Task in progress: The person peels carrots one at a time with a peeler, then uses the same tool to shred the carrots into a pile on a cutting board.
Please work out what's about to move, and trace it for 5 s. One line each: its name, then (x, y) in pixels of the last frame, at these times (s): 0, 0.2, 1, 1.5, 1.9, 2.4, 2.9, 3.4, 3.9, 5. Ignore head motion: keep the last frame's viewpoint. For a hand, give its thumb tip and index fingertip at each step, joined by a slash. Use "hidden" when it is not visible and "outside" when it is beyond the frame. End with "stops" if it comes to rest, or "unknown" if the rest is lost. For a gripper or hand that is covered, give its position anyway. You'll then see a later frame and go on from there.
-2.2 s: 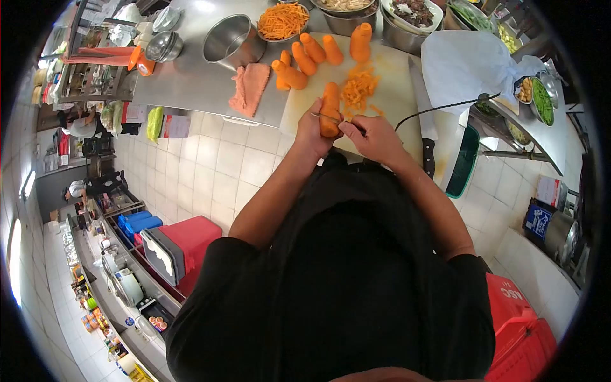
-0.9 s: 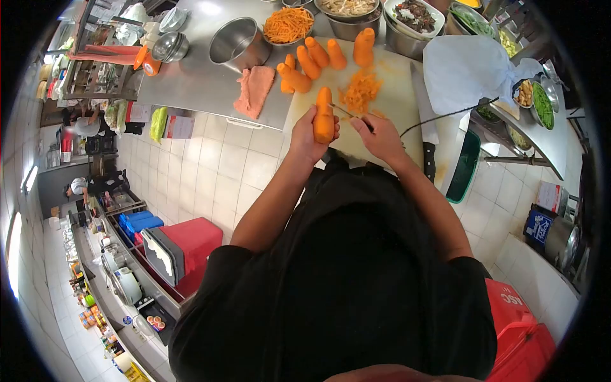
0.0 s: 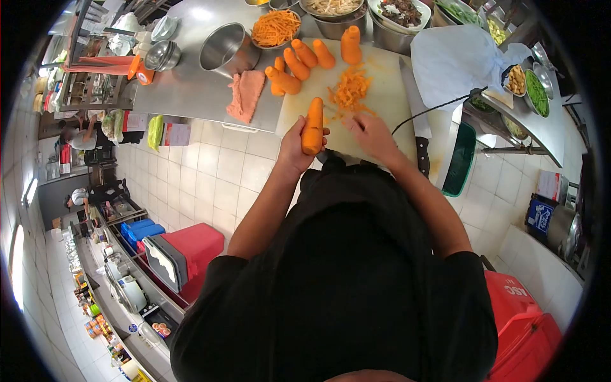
thick tapered carrot: (312, 127) (311, 123) (315, 119) (314, 123) (318, 132) (321, 133) (311, 121) (320, 117) (322, 125) (319, 116)
black-handled metal peeler: (344, 115) (331, 138) (338, 128) (330, 127) (344, 110) (352, 107) (337, 122) (342, 120) (342, 104) (352, 115)
left hand: (300, 116)/(320, 120) (299, 114)/(315, 116) (301, 113)/(316, 112) (301, 115)/(319, 116) (307, 121)/(325, 125) (312, 123)/(328, 128) (299, 113)/(315, 114) (308, 109)/(323, 111) (312, 115)/(327, 116) (306, 107)/(323, 108)
right hand: (345, 122)/(355, 129) (333, 139)/(347, 145) (339, 136)/(353, 142) (328, 134)/(343, 137) (342, 115)/(355, 122) (349, 112)/(360, 120) (338, 129)/(349, 137) (342, 128)/(355, 134) (341, 110)/(355, 118) (347, 122)/(357, 128)

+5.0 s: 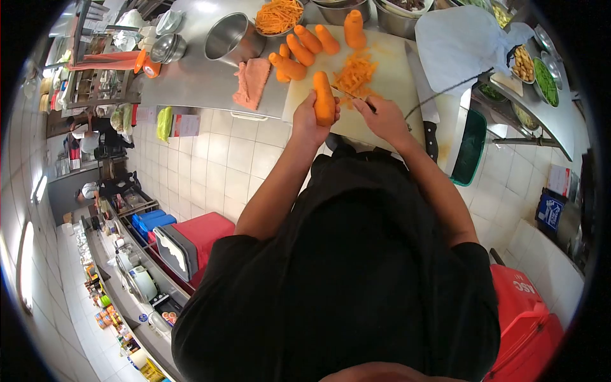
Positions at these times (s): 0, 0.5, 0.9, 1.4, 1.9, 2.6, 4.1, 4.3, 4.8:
thick tapered carrot: (324, 99) (328, 113) (321, 103) (324, 103) (327, 102) (318, 108) (327, 110) (320, 106) (327, 102)
black-handled metal peeler: (356, 97) (356, 83) (335, 120) (335, 123) (338, 117) (345, 99) (358, 82) (343, 108) (340, 117)
left hand: (310, 91)/(328, 92) (317, 102)/(335, 106) (308, 95)/(324, 97) (310, 95)/(329, 94) (312, 94)/(327, 93) (304, 100)/(321, 98) (314, 98)/(334, 102) (305, 95)/(322, 97) (311, 92)/(329, 92)
right hand: (351, 105)/(362, 111) (353, 85)/(369, 95) (337, 128)/(352, 130) (335, 130)/(354, 128) (337, 124)/(352, 124) (345, 107)/(356, 114) (357, 86)/(368, 97) (346, 114)/(356, 122) (340, 123)/(357, 126)

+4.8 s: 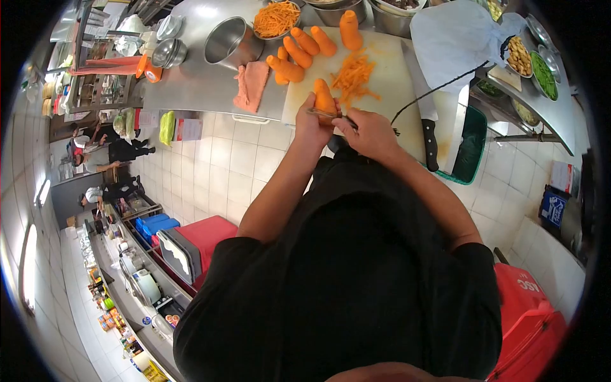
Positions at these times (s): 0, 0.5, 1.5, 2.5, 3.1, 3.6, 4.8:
thick tapered carrot: (325, 102) (330, 102) (309, 110) (315, 97) (312, 97) (313, 88) (312, 103)
black-handled metal peeler: (337, 117) (347, 104) (337, 99) (315, 107) (330, 100) (348, 99) (321, 111)
left hand: (308, 93)/(327, 92) (314, 94)/(332, 93) (298, 99)/(315, 102) (301, 89)/(317, 88) (297, 89)/(315, 88) (298, 80)/(314, 78) (298, 96)/(316, 93)
right hand: (337, 122)/(354, 125) (346, 107)/(357, 112) (336, 104)/(351, 116) (311, 115)/(329, 122) (326, 106)/(340, 113) (347, 107)/(357, 118) (317, 117)/(335, 123)

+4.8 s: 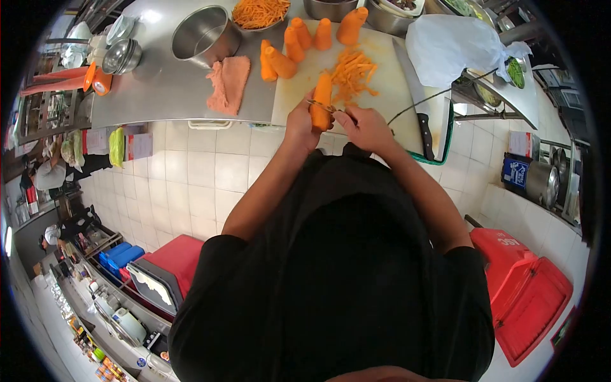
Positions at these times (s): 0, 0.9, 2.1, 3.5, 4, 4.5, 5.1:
thick tapered carrot: (321, 101) (321, 96) (309, 102) (304, 110) (304, 105) (300, 110) (299, 109)
black-handled metal peeler: (337, 110) (339, 117) (337, 109) (337, 109) (329, 112) (320, 102) (308, 125)
left hand: (306, 93)/(323, 91) (308, 87)/(324, 88) (297, 93)/(313, 96) (291, 103)/(309, 103) (291, 98)/(309, 100) (287, 101)/(305, 103) (285, 101)/(302, 100)
right hand: (336, 117)/(350, 123) (339, 125)/(354, 129) (337, 116)/(348, 122) (335, 116)/(345, 122) (325, 122)/(339, 127) (317, 107)/(333, 114) (307, 132)/(325, 133)

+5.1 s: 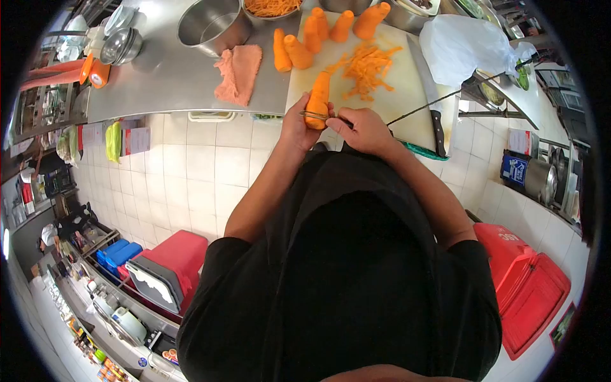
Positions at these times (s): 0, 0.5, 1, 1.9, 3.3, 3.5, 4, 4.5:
thick tapered carrot: (318, 101) (324, 103) (326, 104) (329, 103) (331, 91) (330, 91) (326, 93) (325, 101)
black-handled metal peeler: (330, 117) (346, 96) (344, 108) (345, 91) (344, 113) (349, 97) (338, 109) (357, 84)
left hand: (304, 92)/(321, 92) (311, 93)/(324, 88) (312, 95)/(326, 88) (319, 97)/(327, 89) (319, 85)/(334, 83) (316, 85)/(332, 85) (313, 87)/(329, 85) (313, 92)/(331, 94)
right hand: (330, 124)/(347, 126) (346, 105)/(353, 108) (344, 113)/(354, 118) (345, 95)/(355, 103) (346, 118)/(358, 124) (348, 105)/(357, 111) (338, 115)/(350, 120) (356, 90)/(368, 99)

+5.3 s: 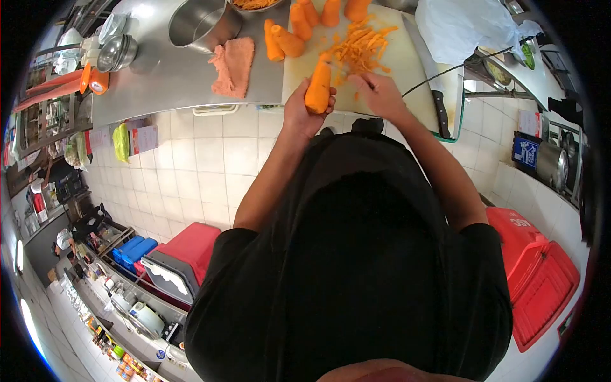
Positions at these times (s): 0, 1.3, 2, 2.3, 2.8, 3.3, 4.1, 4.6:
thick tapered carrot: (319, 87) (319, 99) (263, 85) (256, 70) (264, 63) stops
black-handled metal peeler: (350, 74) (359, 66) (370, 68) (374, 80) (409, 22) (361, 3) (400, 75) (372, 80)
unpeeled orange carrot: (330, 11) (330, 11) (330, 11) (330, 11) (330, 11) (341, 19) (352, 67) (342, 59)
left hand: (304, 79)/(323, 78) (304, 94)/(323, 92) (254, 85)/(254, 74) (255, 70)/(245, 59) (252, 77)/(242, 67) (295, 98)/(283, 82) (349, 66)/(359, 61) (333, 55)/(349, 54)
right hand: (351, 80)/(358, 85) (358, 70)/(371, 78) (364, 74)/(381, 81) (371, 93)/(387, 99) (396, 29)/(398, 34) (353, 7)/(359, 4) (403, 80)/(402, 87) (373, 84)/(385, 86)

